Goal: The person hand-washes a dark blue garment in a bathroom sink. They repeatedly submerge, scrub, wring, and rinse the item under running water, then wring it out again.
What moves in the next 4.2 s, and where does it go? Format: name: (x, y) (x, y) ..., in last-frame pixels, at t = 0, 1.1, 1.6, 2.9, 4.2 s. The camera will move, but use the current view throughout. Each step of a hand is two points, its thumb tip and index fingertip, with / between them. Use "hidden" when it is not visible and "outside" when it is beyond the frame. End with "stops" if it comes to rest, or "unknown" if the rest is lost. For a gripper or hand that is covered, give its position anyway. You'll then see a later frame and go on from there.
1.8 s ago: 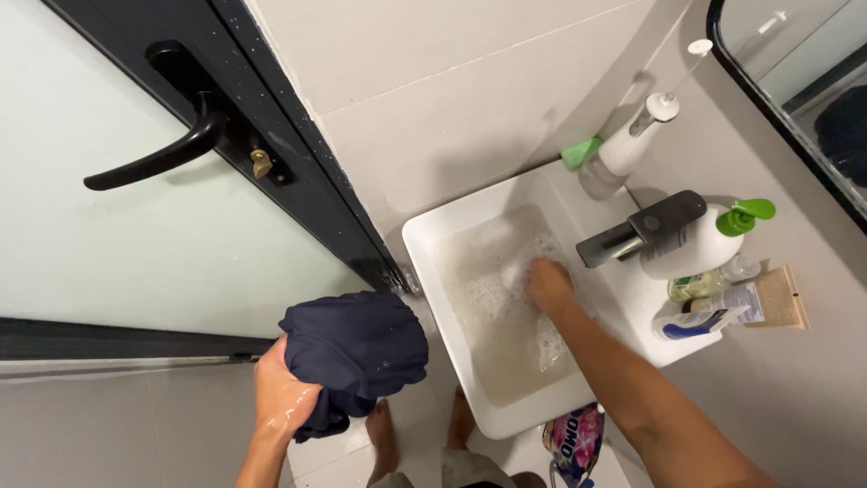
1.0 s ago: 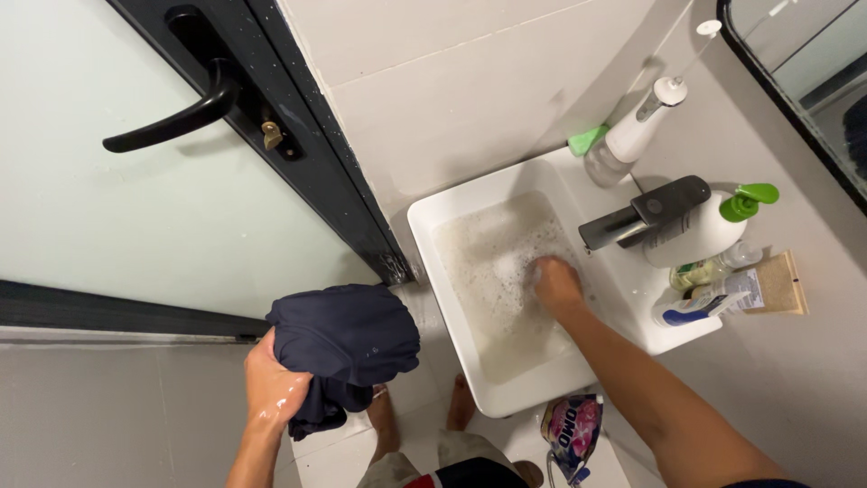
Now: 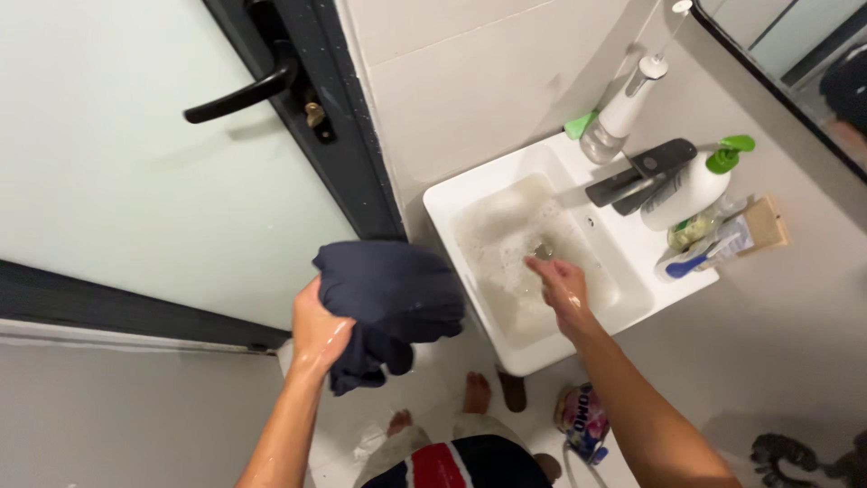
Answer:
dark blue garment: (387, 302) (481, 250) (524, 225) (480, 212) (486, 265)
left hand: (360, 290)/(354, 272) (446, 239)/(447, 208) (507, 219)/(494, 187) (453, 191)/(449, 172) (517, 236)/(501, 225)
right hand: (530, 257)/(539, 275) (591, 256)/(515, 217) (551, 229)/(524, 213) (539, 222)/(522, 210) (522, 251)/(520, 248)

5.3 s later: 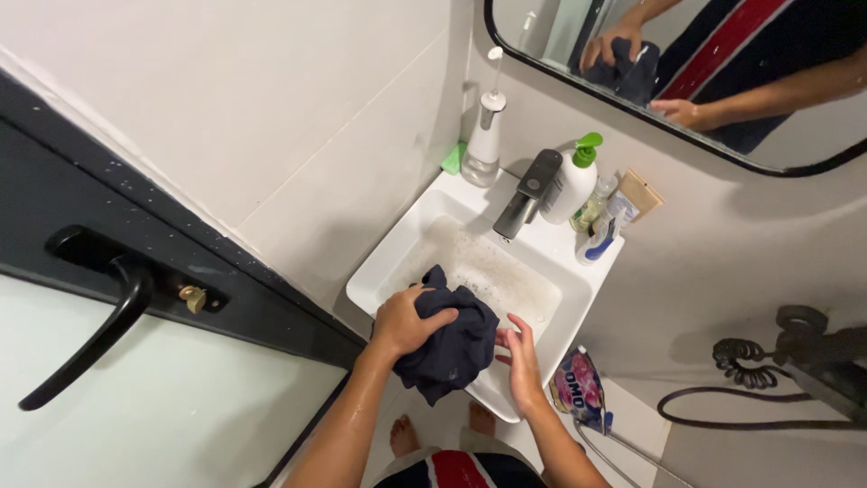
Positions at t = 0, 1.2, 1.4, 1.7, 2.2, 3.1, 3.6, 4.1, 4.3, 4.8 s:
dark blue garment: (448, 342) (442, 340) (447, 340) (448, 348) (381, 367) (394, 355) (393, 357) (394, 360) (392, 358) (400, 363)
metal drain stopper: hidden hidden hidden hidden (477, 300) (468, 284) (483, 291) (476, 292) (474, 288) (483, 296)
left hand: (455, 315)/(438, 297) (454, 320)/(442, 297) (459, 320)/(447, 296) (441, 316)/(433, 301) (315, 328)/(321, 312) (333, 319)/(339, 326) (333, 320)/(340, 325) (334, 320)/(339, 327) (333, 321)/(338, 327) (348, 334)/(364, 334)
right hand: (509, 330)/(505, 315) (441, 367)/(472, 291) (441, 379)/(478, 291) (498, 306)/(502, 292) (412, 300)/(404, 310) (474, 288)/(467, 283) (491, 304)/(491, 287) (475, 295)/(479, 288) (473, 297)/(481, 280) (452, 324)/(425, 332)

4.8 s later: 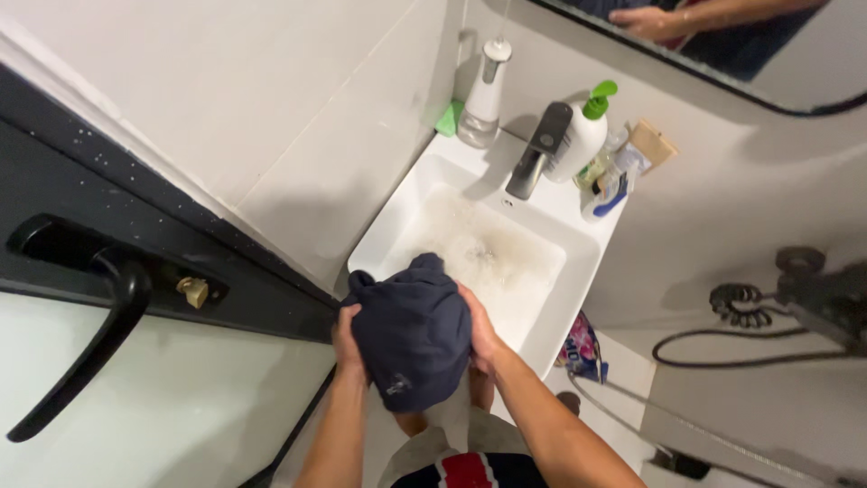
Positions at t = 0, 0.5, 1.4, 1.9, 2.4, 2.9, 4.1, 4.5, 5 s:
dark blue garment: (410, 332) (480, 408) outside outside outside outside outside outside outside
left hand: (353, 307)/(369, 305) (428, 361)/(430, 335) outside outside outside/(596, 467) outside outside outside outside
right hand: (464, 288)/(434, 298) (552, 364)/(514, 355) outside outside unknown

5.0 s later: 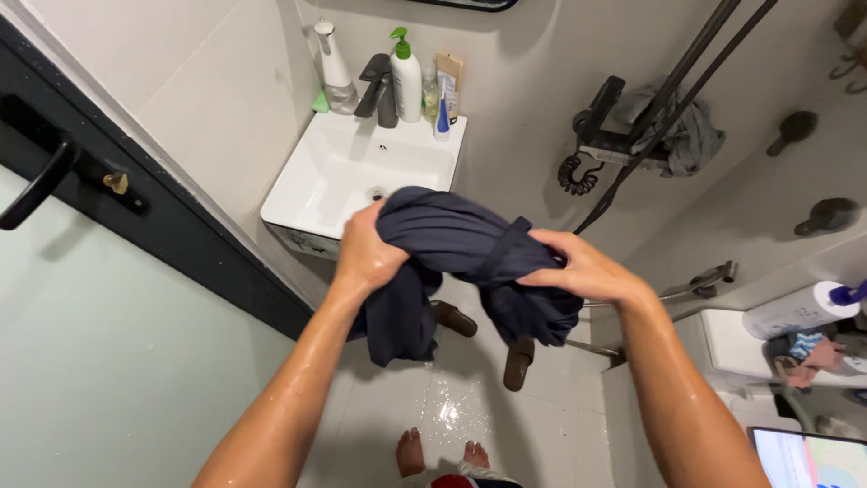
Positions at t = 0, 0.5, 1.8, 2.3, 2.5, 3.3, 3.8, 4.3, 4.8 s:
dark blue garment: (467, 251) (448, 274) (513, 302) (524, 310) (513, 316) (612, 290) (509, 237) (381, 78) (293, 67)
left hand: (421, 234)/(415, 205) (437, 232)/(436, 208) (529, 255)/(536, 248) (517, 298)/(519, 290) (529, 307)/(526, 294) (616, 272)/(621, 257) (489, 204)/(511, 205) (349, 214)/(369, 213) (286, 101)/(230, 61)
right hand: (531, 281)/(520, 251) (446, 306)/(452, 262) (576, 323)/(483, 309) (579, 354)/(580, 328) (599, 317)/(595, 290) (559, 362)/(597, 307) (557, 245)/(568, 231) outside (300, 13)/(301, 2)

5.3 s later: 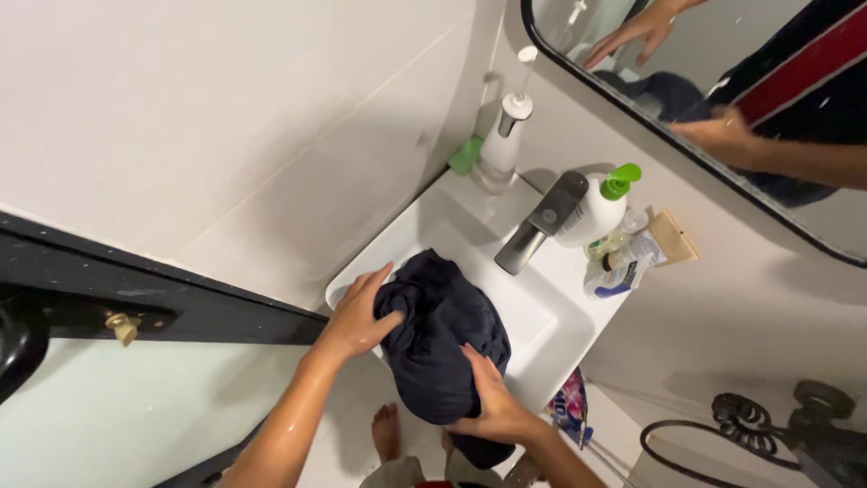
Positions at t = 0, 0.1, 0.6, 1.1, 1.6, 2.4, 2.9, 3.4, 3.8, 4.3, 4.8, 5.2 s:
dark blue garment: (440, 339) (441, 341) (450, 334) (459, 314) (436, 308) (452, 331) (446, 317) (451, 323) (450, 315) (451, 315) (447, 323) (452, 304)
dark metal faucet lever: (559, 202) (559, 202) (559, 202) (559, 202) (551, 196) (544, 180) stops
left hand: (400, 317)/(388, 262) (427, 318)/(402, 264) (448, 300)/(410, 260) (438, 288)/(443, 262) (505, 345)/(512, 294) (455, 285)/(435, 280) (437, 277)/(412, 251) (444, 267)/(431, 272) (466, 289)/(457, 250) (471, 278)/(459, 266) (446, 283)/(428, 271) (450, 273)/(432, 249)
right hand: (449, 415)/(460, 347) (455, 405)/(474, 344) (453, 358)/(498, 320) (461, 394)/(514, 356) (571, 230)/(544, 232) (466, 307)/(484, 295) (457, 306)/(481, 268) (452, 281)/(466, 264) (449, 332)/(491, 292) (475, 296)/(491, 277) (454, 323)/(489, 299) (478, 310)/(512, 280)

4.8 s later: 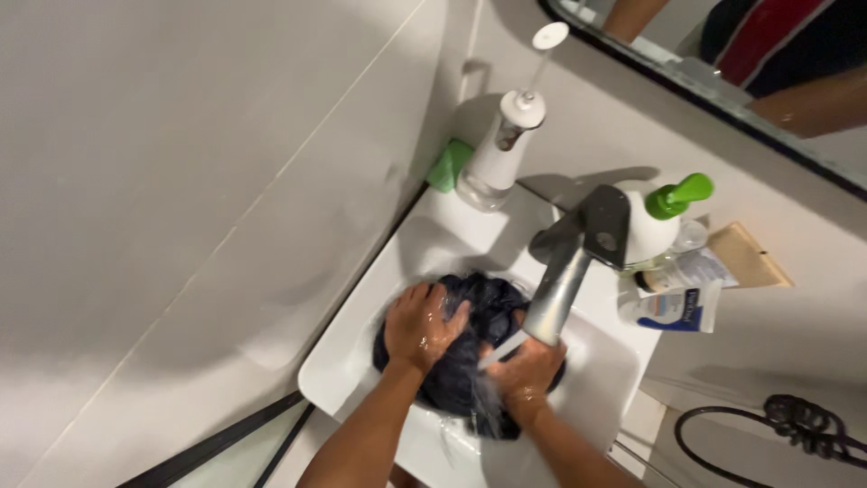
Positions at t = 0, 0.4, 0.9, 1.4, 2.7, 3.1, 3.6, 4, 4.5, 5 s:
dark blue garment: (470, 352) (474, 329) (466, 323) (481, 360) (476, 363) (482, 340) (470, 317) (458, 340) (455, 356) (482, 327)
left hand: (463, 306)/(441, 292) (467, 295)/(442, 266) (472, 319)/(471, 295) (472, 343)/(466, 312) (480, 302)/(465, 291) (452, 302)/(413, 287) (443, 279)/(415, 277) (422, 317)/(391, 326) (420, 264)/(391, 245) (484, 322)/(439, 283)
right hand: (478, 349)/(514, 316) (504, 334)/(541, 294) (479, 344)/(529, 326) (493, 330)/(520, 289) (480, 322)/(510, 300) (467, 371)/(519, 314) (462, 352)/(518, 301) (470, 381)/(489, 343) (497, 334)/(490, 341) (475, 344)/(498, 294)

